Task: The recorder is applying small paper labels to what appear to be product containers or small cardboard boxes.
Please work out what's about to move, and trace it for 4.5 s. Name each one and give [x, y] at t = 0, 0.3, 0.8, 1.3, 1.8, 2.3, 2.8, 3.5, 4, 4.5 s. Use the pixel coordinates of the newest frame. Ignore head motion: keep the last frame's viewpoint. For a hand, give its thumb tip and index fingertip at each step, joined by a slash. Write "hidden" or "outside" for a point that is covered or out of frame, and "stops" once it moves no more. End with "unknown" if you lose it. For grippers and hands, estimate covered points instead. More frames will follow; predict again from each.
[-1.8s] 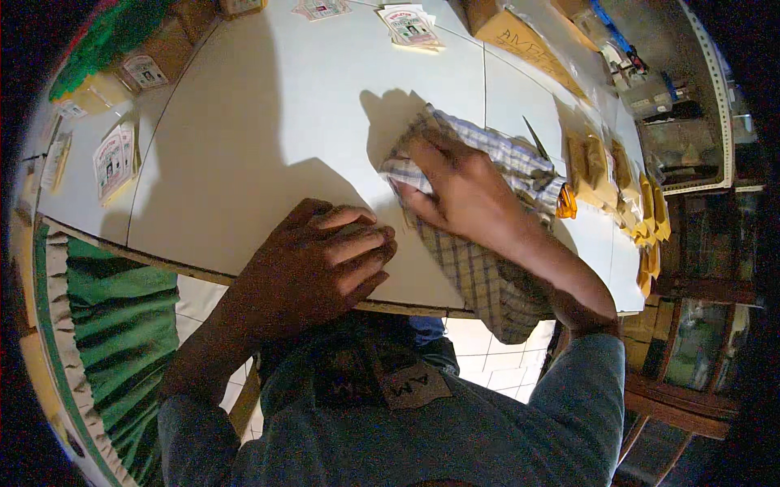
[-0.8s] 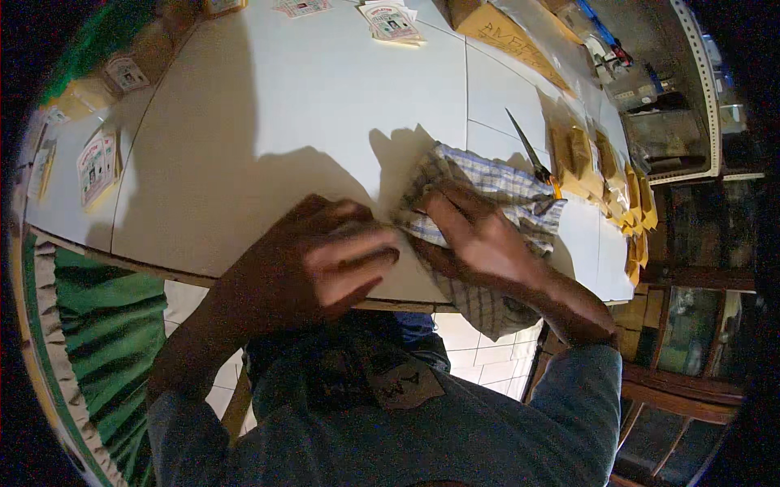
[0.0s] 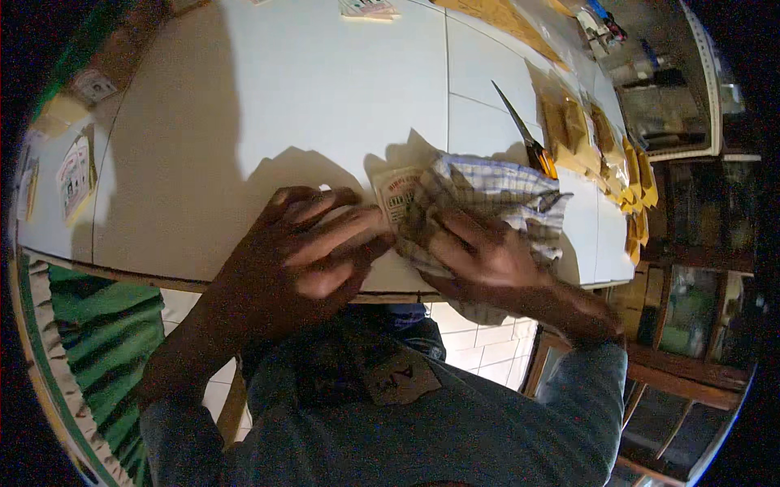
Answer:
checkered cloth: [487, 219] [501, 223] [512, 222] [520, 225] [519, 229] [513, 224] [506, 217] [514, 225] [474, 220] [444, 203]
printed paper label: [399, 197] [403, 208] [410, 208] [370, 211] outside outside stops
printed paper label: [74, 175] [74, 175] [74, 175] [74, 175] [74, 175] [74, 175] [74, 175] [190, 151] [319, 184] [326, 192]
left hand: [356, 268]/[378, 242] [354, 256]/[380, 236] [355, 268]/[376, 244] [340, 255]/[338, 224] outside [205, 66]/[214, 39] [65, 174]/[63, 162] [144, 123]/[141, 105] [278, 224]/[280, 202] [278, 231]/[284, 208]
right hand: [431, 254]/[414, 220] [431, 213]/[419, 169] [452, 210]/[455, 172] [460, 195]/[462, 157] [453, 177]/[456, 143] [447, 185]/[449, 149] [451, 178]/[457, 147] [461, 174]/[466, 141] [407, 192]/[403, 140] [379, 145]/[347, 115]

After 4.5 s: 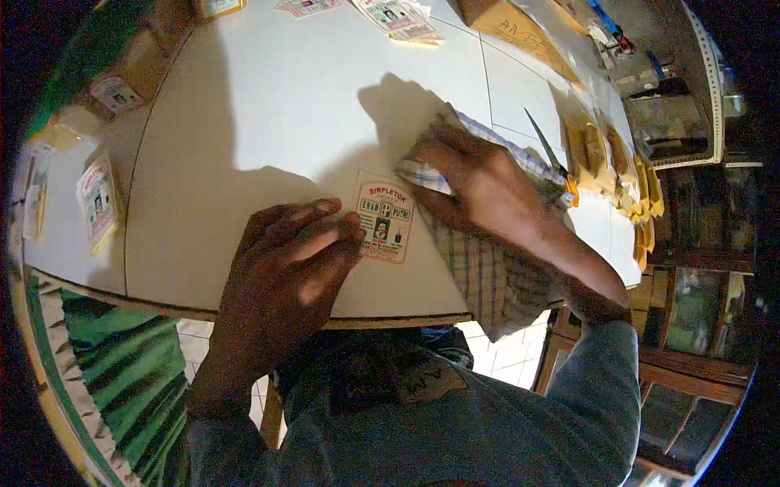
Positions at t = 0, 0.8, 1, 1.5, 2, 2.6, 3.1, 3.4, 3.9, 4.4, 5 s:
checkered cloth: [494, 231] [466, 209] [474, 207] [462, 201] [459, 199] [457, 197] [456, 197] [461, 197] [453, 198] [478, 204] [475, 219]
printed paper label: [383, 220] [387, 239] [395, 235] [389, 239] [392, 238] [387, 238] [393, 234] [396, 231] [394, 234] [391, 229] [389, 227]
left hand: [346, 262]/[350, 239] [339, 270]/[346, 246] [342, 273]/[349, 247] [338, 276]/[348, 246] [335, 282]/[351, 249] [334, 279]/[345, 250] [341, 269]/[358, 242] [342, 267]/[359, 239] [346, 277]/[354, 244] [340, 268]/[348, 239] [339, 261]/[349, 240]
right hand: [432, 175]/[403, 145] [423, 219]/[384, 185] [442, 229]/[403, 197] [433, 223]/[396, 188] [432, 201]/[396, 174] [436, 207]/[391, 177] [436, 211]/[398, 180] [446, 212]/[413, 179] [422, 201]/[386, 176] [441, 214]/[415, 181] [419, 217]/[395, 182]

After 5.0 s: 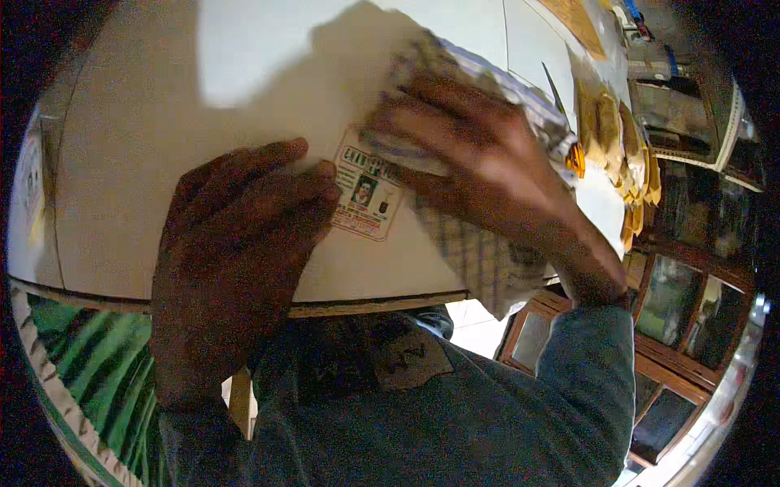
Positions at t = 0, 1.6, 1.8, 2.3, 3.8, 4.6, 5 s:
checkered cloth: [481, 183] [476, 198] [475, 198] [509, 208] [517, 207] [516, 202] [525, 215]
printed paper label: [367, 185] [332, 178] [324, 180] [347, 164] outside stops
printed paper label: [29, 189] [29, 189] [29, 189] [29, 189] [29, 189] hidden [135, 63]
left hand: [300, 231]/[313, 204] [276, 178]/[303, 158] [276, 178]/[296, 166] [289, 182]/[306, 168] unknown
right hand: [405, 173]/[380, 126] [388, 232]/[355, 200] [383, 259]/[352, 235] [429, 194]/[413, 153] [448, 154]/[446, 114] [449, 142]/[457, 109] [463, 144]/[465, 107]

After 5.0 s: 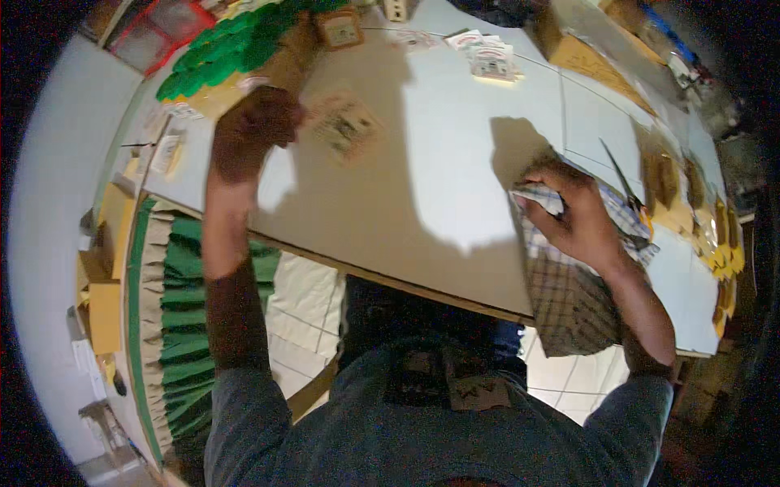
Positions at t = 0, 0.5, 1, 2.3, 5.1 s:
checkered cloth: [579, 262] [577, 258] [520, 235] [550, 251] [584, 266]
printed paper label: [344, 125] [465, 197] hidden [467, 200] [486, 58]
left hand: [294, 121]/[295, 113] [420, 206]/[422, 190] [421, 221]/[426, 202] [421, 219]/[426, 195] unknown
right hand: [530, 205]/[528, 178] [532, 200]/[531, 174] [447, 203]/[439, 168] [483, 264]/[476, 232] [531, 214]/[540, 186]

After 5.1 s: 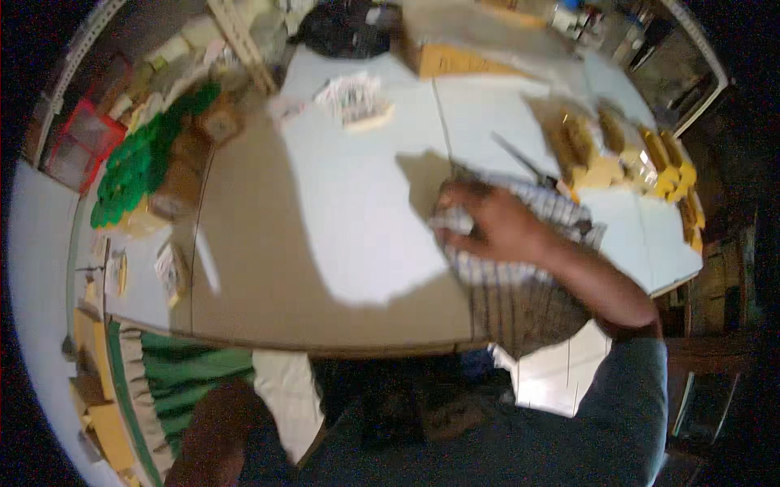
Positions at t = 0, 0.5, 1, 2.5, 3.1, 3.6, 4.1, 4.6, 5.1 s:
printed paper label: [169, 269] [169, 269] [169, 269] [169, 269] [169, 269] [169, 269] [169, 269] [169, 266] [156, 258]
right hand: [445, 232]/[445, 202] [452, 227]/[449, 202] [450, 232]/[447, 201] [647, 181]/[680, 147] [653, 214]/[690, 182] [586, 202]/[612, 147] [480, 245]/[462, 186] [477, 242]/[465, 191] [483, 231]/[472, 194]

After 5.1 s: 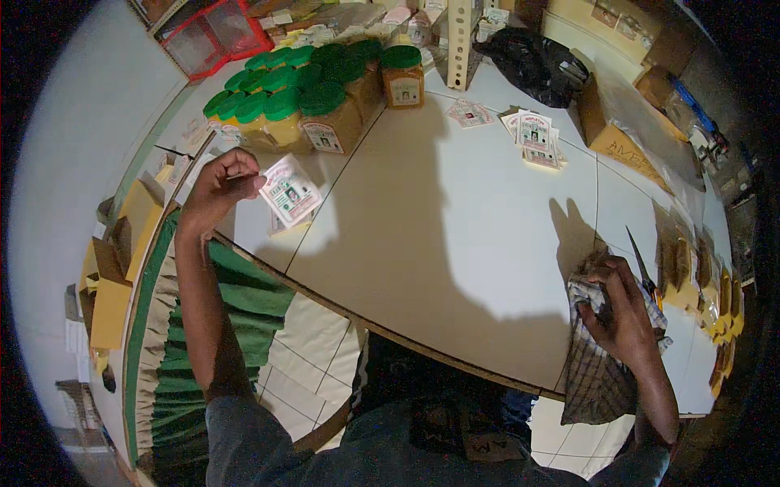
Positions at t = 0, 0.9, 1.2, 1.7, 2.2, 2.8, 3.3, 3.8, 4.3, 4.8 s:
checkered cloth: [606, 338] [571, 335] [572, 325] [569, 338] [552, 313] [556, 325] [557, 328] [566, 328] [559, 324] [546, 311]
printed paper label: [290, 190] [497, 277] [495, 278] [492, 280] [495, 274] [505, 271] [497, 267] [504, 278] [499, 277] [477, 285]
left hand: [263, 181]/[256, 178] [459, 296]/[473, 283] [454, 297]/[462, 285] [459, 298]/[462, 284] [457, 300]/[464, 277] [450, 274]/[487, 257] [451, 281]/[475, 273] [456, 280]/[478, 274] [458, 300]/[474, 280] [435, 307]/[452, 291]
right hand: [586, 308]/[594, 275] [524, 310]/[517, 289] [541, 283]/[545, 253] [526, 332]/[516, 313] [553, 311]/[555, 280] [565, 316]/[572, 278] [513, 315]/[509, 292] [524, 290]/[522, 260] [512, 281]/[510, 255] [486, 295]/[485, 269]

